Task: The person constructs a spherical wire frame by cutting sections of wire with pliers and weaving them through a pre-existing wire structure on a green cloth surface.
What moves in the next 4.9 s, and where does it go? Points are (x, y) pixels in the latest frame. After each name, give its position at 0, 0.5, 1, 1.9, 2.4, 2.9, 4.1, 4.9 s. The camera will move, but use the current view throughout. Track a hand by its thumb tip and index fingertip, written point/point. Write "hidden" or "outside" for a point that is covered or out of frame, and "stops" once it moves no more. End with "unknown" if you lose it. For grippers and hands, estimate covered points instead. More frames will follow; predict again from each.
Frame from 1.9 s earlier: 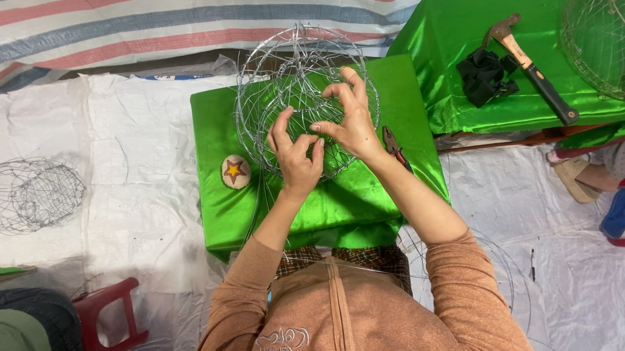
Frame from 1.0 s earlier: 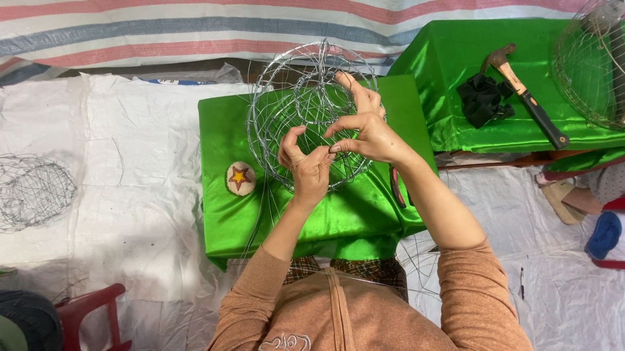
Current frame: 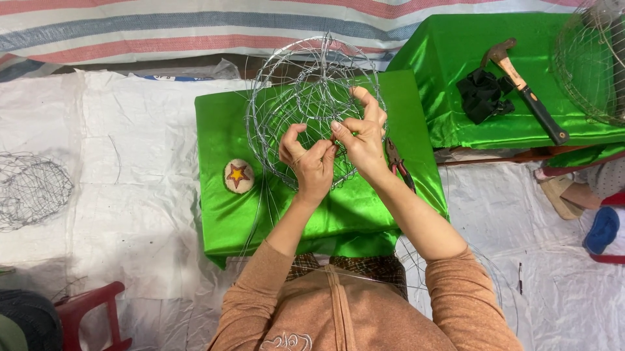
left hand: (334, 142)/(329, 151) (332, 141)/(330, 152) (333, 143)/(331, 148) (330, 143)/(330, 151) (329, 144)/(327, 152) (331, 143)/(329, 147) (334, 140)/(313, 108) (341, 139)/(322, 113)
right hand: (333, 123)/(335, 139) (327, 125)/(343, 99) (325, 126)/(336, 91) (321, 130)/(331, 91) (325, 131)/(332, 94) (325, 129)/(334, 94) (329, 126)/(336, 96) (331, 156)/(342, 135)

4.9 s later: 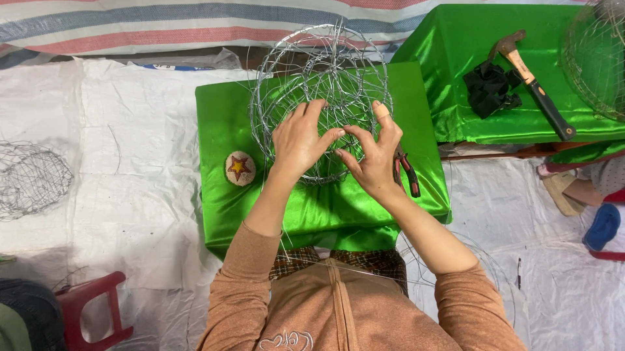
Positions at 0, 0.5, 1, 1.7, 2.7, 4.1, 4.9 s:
round silver wire frame: (321, 100) (319, 101) (317, 99) (317, 100) (329, 110) (331, 111) (323, 113)
left hand: (343, 131)/(324, 104) (340, 130)/(325, 111) (340, 129)/(327, 109) (336, 121)/(327, 107) (340, 127)/(340, 123) (335, 132)/(339, 120) (350, 137)/(348, 116)
right hand: (333, 148)/(344, 127) (335, 139)/(334, 142) (336, 137)/(335, 136) (335, 133)/(340, 139) (354, 134)/(362, 153) (357, 141)/(360, 157) (361, 127)/(364, 149)

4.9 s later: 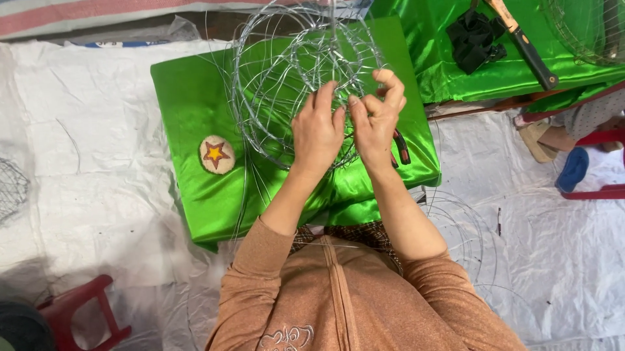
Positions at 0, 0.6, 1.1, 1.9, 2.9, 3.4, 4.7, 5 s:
round silver wire frame: (307, 83) (307, 85) (310, 84) (324, 78) (323, 75) (324, 74) (298, 69) (292, 75)
left hand: (340, 108)/(335, 84) (345, 107)/(337, 81) (345, 119)/(338, 78) (345, 111)/(327, 73) (352, 102)/(326, 68) (356, 105)/(328, 70) (298, 57)/(291, 30) (292, 63)/(285, 41)
right hand: (352, 95)/(357, 120) (352, 91)/(364, 119) (350, 94)/(359, 118) (367, 115)/(374, 104) (355, 123)/(368, 107) (364, 116)/(365, 108) (316, 111)/(338, 76) (318, 104)/(324, 86)

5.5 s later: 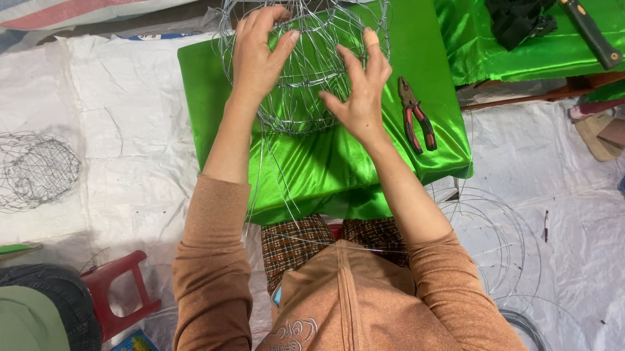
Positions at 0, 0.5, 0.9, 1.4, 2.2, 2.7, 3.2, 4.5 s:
round silver wire frame: (304, 51) (303, 50) (301, 51) (296, 57) (303, 51) (320, 40) (325, 46) (324, 37)
left hand: (298, 31)/(290, 15) (294, 30)/(288, 17) (293, 29)/(284, 6) (209, 27)/(198, 5) (256, 88)/(217, 63) (301, 124)/(292, 82) (325, 147)/(319, 109) (336, 145)/(335, 124)
right hand: (318, 90)/(338, 44) (303, 92)/(334, 41) (306, 74)/(329, 46) (346, 60)/(377, 25) (377, 90)/(386, 75) (398, 35)/(397, 16) (417, 49)/(440, 39) (404, 44)/(410, 30)

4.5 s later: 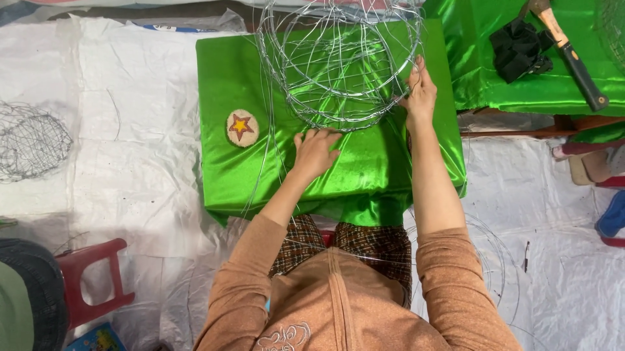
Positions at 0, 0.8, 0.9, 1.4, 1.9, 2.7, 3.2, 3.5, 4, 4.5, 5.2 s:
round silver wire frame: (341, 51) (340, 53) (340, 52) (342, 54) (341, 52) (349, 38) (351, 36) (353, 39) (347, 40) (350, 39) (353, 37)
left hand: (340, 153)/(341, 134) (304, 109)/(300, 92) (308, 107)/(308, 95) (300, 100)/(301, 93) (301, 109)/(290, 90) (356, 107)/(377, 85) (344, 98)/(373, 89) (352, 103)/(360, 90) (341, 101)/(353, 89) (340, 100)/(351, 90) (337, 100)/(347, 92)
right hand: (415, 67)/(421, 56) (349, 114)/(363, 96) (323, 114)/(335, 101) (339, 103)/(338, 116) (398, 128)/(411, 113) (385, 83)/(400, 64) (392, 73)/(401, 56) (409, 74)/(421, 38) (396, 54)/(403, 29) (409, 31)/(409, 17) (407, 60)/(413, 14)

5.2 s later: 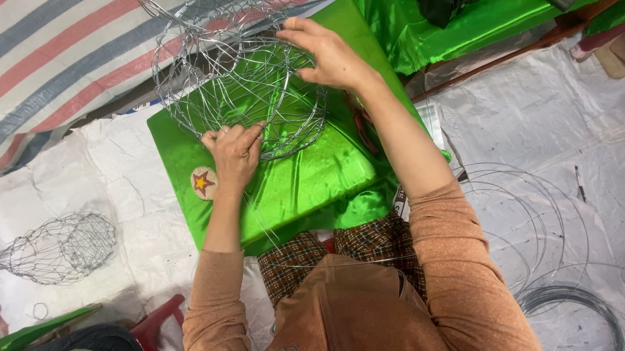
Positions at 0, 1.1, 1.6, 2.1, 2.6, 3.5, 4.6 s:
round silver wire frame: (239, 76) (230, 86) (237, 98) (253, 90) (256, 89) (253, 93) (275, 84)
left hand: (261, 133)/(262, 125) (171, 116)/(157, 100) (129, 143)/(135, 126) (163, 97)/(170, 83) (165, 100)/(179, 92) (243, 167)/(227, 167) (310, 175)/(302, 158)
right hand: (297, 74)/(276, 34) (285, 52)/(292, 43) (307, 9)/outside (333, 50)/(325, 28) (330, 37)/(316, 20) (316, 146)/(320, 135) (341, 112)/(338, 100)

